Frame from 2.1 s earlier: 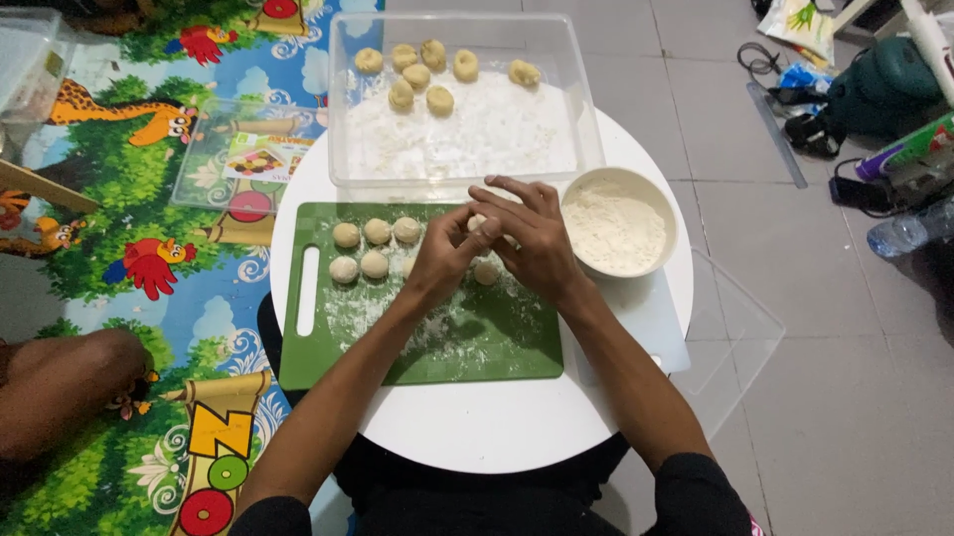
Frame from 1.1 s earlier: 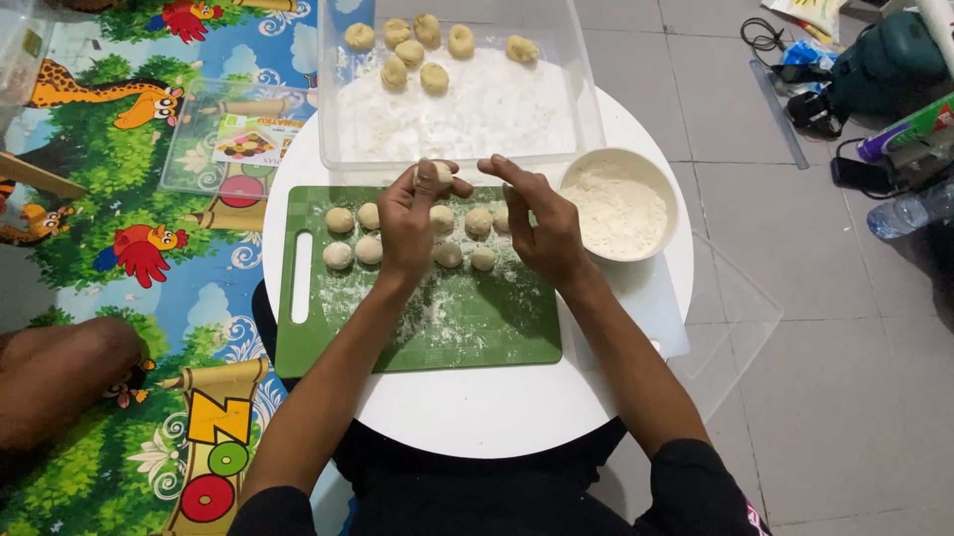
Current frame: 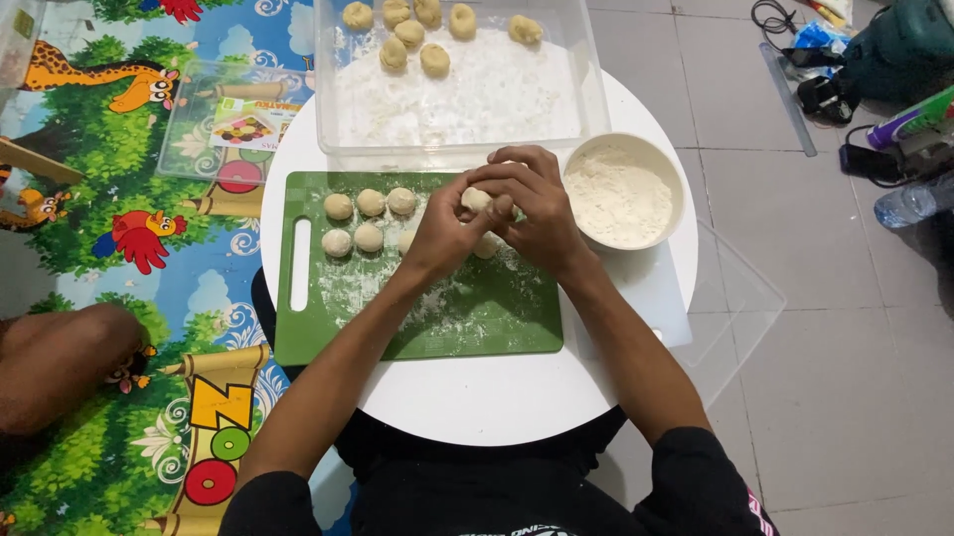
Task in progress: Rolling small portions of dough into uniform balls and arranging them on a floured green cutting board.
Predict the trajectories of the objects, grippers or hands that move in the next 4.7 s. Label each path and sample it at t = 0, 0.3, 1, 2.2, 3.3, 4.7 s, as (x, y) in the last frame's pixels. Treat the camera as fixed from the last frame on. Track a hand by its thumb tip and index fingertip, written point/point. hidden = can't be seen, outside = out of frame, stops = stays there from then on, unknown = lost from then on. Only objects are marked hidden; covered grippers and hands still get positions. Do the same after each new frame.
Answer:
small pale dough ball: (475, 198) (471, 197) (487, 197) (472, 193) (480, 194) (523, 186)
left hand: (509, 202)/(513, 186) (477, 176)/(510, 191) (484, 177)/(518, 204) (495, 181)/(509, 205) (499, 183)/(515, 198) (417, 161)/(455, 174)
right hand: (466, 201)/(468, 187) (461, 213)/(463, 165) (467, 205)/(470, 184) (464, 206)/(469, 163) (465, 208)/(471, 163) (540, 145)/(519, 180)

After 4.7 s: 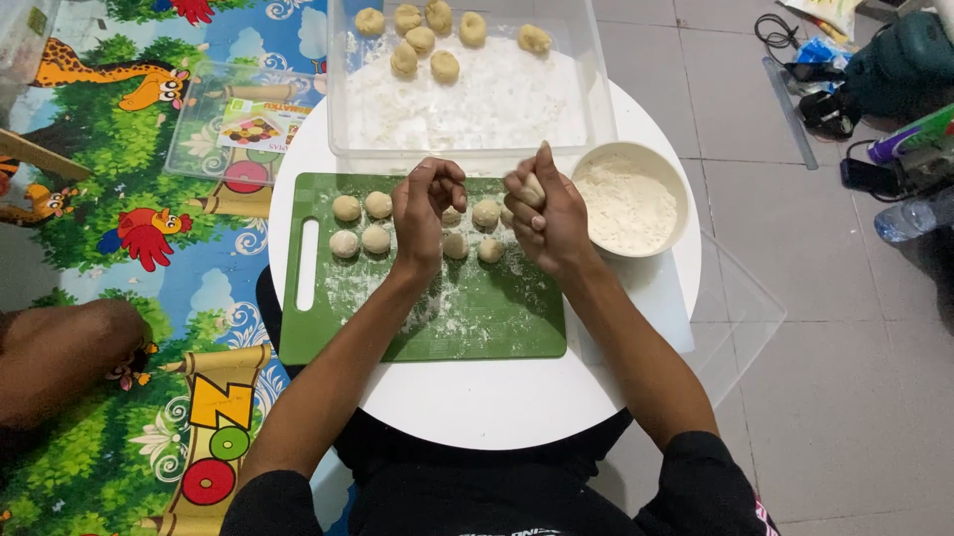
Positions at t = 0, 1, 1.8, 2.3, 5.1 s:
small pale dough ball: (531, 191) hidden hidden (493, 312) hidden
left hand: (427, 163)/(464, 177) (419, 162)/(462, 174) (428, 163)/(464, 162) (481, 263)/(521, 230) (534, 256)/(526, 275)
right hand: (548, 150)/(527, 184) (528, 163)/(535, 215) (573, 163)/(549, 233) (472, 275)/(443, 205) (466, 404)/(449, 278)

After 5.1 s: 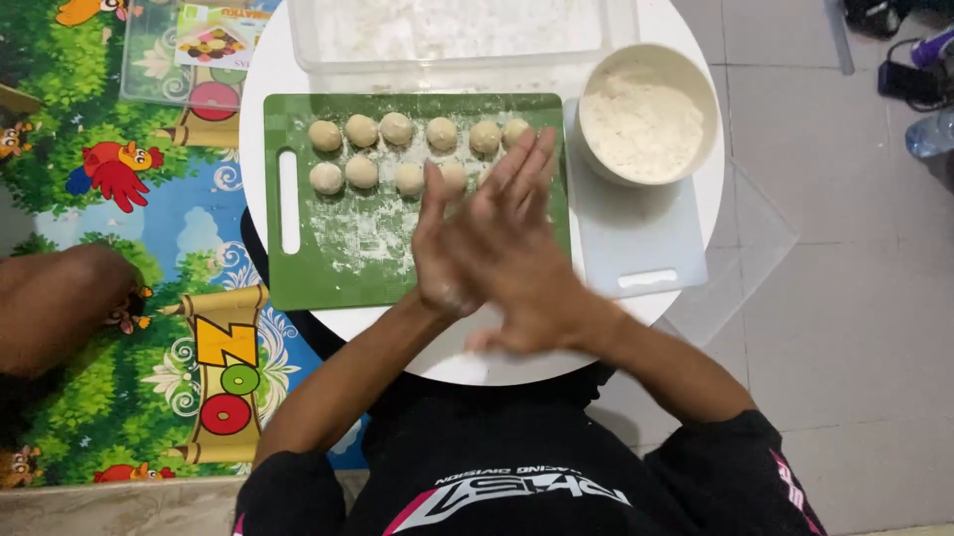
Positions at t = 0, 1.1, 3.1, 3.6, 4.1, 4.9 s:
small pale dough ball: hidden (512, 244) (525, 304) hidden hidden hidden
left hand: (535, 187)/(527, 212) (516, 200)/(556, 205) (468, 210)/(566, 181) (504, 229)/(555, 195) (510, 255)/(512, 184) (496, 225)/(575, 203)
right hand: (462, 356)/(438, 219) (637, 249)/(603, 106) (502, 394)/(478, 237) (475, 435)/(437, 270) (456, 442)/(432, 280) (493, 419)/(489, 244)

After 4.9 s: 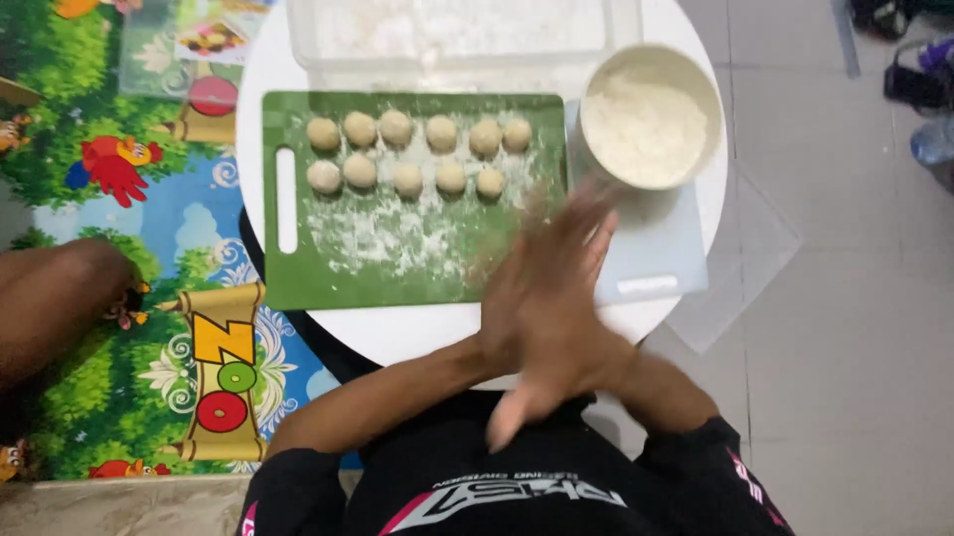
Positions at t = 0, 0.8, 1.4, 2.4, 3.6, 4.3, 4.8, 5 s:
left hand: (503, 221)/(584, 199) (480, 220)/(556, 198) (412, 193)/(491, 120) (466, 186)/(534, 144) (496, 140)/(558, 145) (510, 149)/(554, 168) (510, 142)/(573, 166) (524, 151)/(558, 178)
right hand: (500, 420)/(500, 243) (502, 351)/(489, 177) (466, 362)/(435, 195) (475, 302)/(442, 170) (489, 231)/(503, 188) (489, 226)/(502, 191) (485, 224)/(502, 199) (490, 227)/(507, 194)

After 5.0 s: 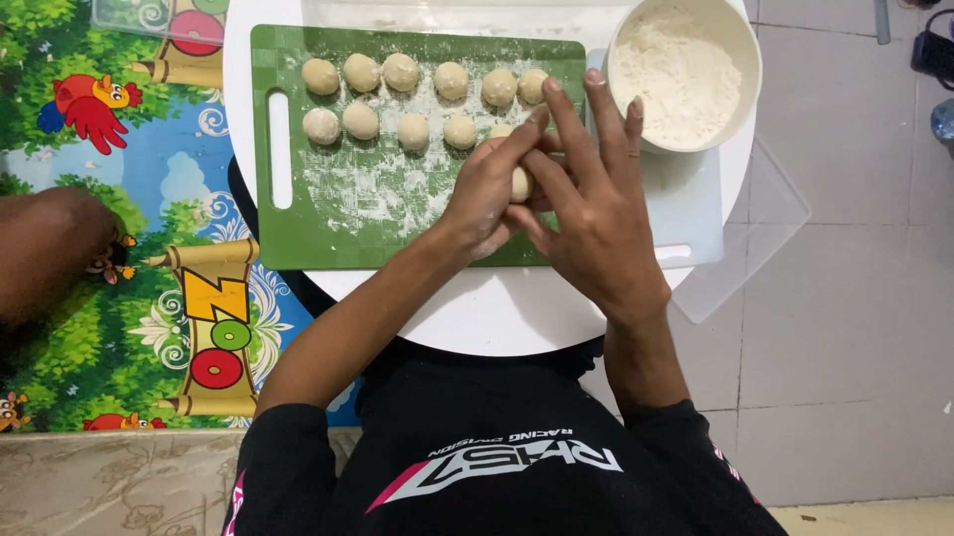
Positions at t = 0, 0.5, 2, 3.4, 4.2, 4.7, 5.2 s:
small pale dough ball: (519, 183) (518, 182) hidden hidden (521, 227) (529, 231) (527, 242)
left hand: (543, 112)/(575, 145) (531, 107)/(570, 144) (524, 241)/(576, 143) (471, 171)/(513, 163) (524, 152)/(594, 141) (549, 162)/(608, 157) (546, 174)/(608, 174)
right hand: (500, 195)/(521, 159) (501, 186)/(521, 166) (484, 411)/(454, 205) (459, 245)/(457, 131) (501, 238)/(523, 210) (504, 252)/(531, 207) (508, 257)/(537, 218)

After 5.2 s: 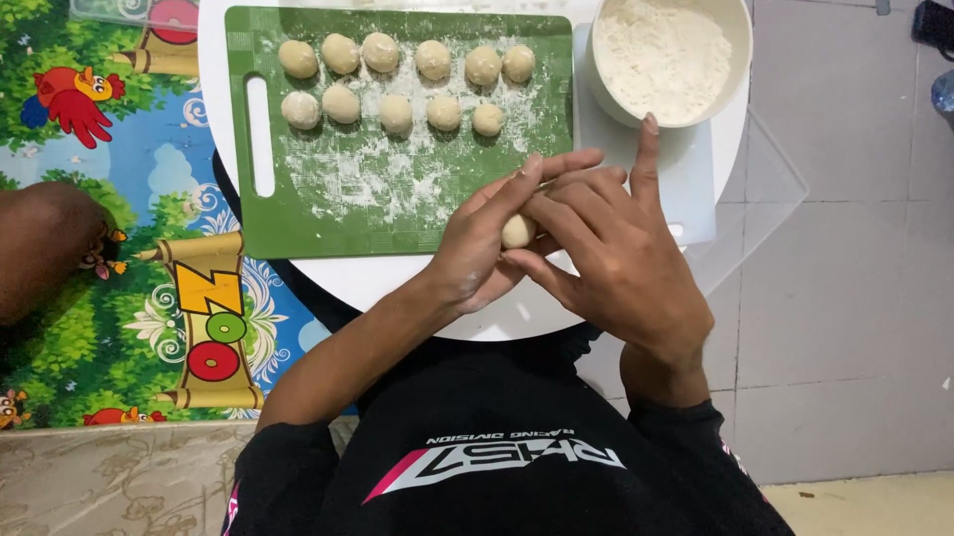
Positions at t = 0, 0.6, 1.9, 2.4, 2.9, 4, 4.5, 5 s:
small pale dough ball: (517, 231) (518, 220) (518, 213) (502, 188) (511, 93) outside outside outside
left hand: (534, 161)/(599, 158) (526, 144)/(597, 150) (521, 135)/(596, 140) (502, 109)/(580, 132) (464, 131)/(518, 126) (525, 205)/(557, 172) (521, 201)/(556, 180) (418, 142)/(436, 123)
right hand: (498, 247)/(526, 206) (499, 238)/(524, 197) (491, 231)/(511, 191) (486, 198)/(500, 181) (511, 128)/(503, 68) outside outside outside

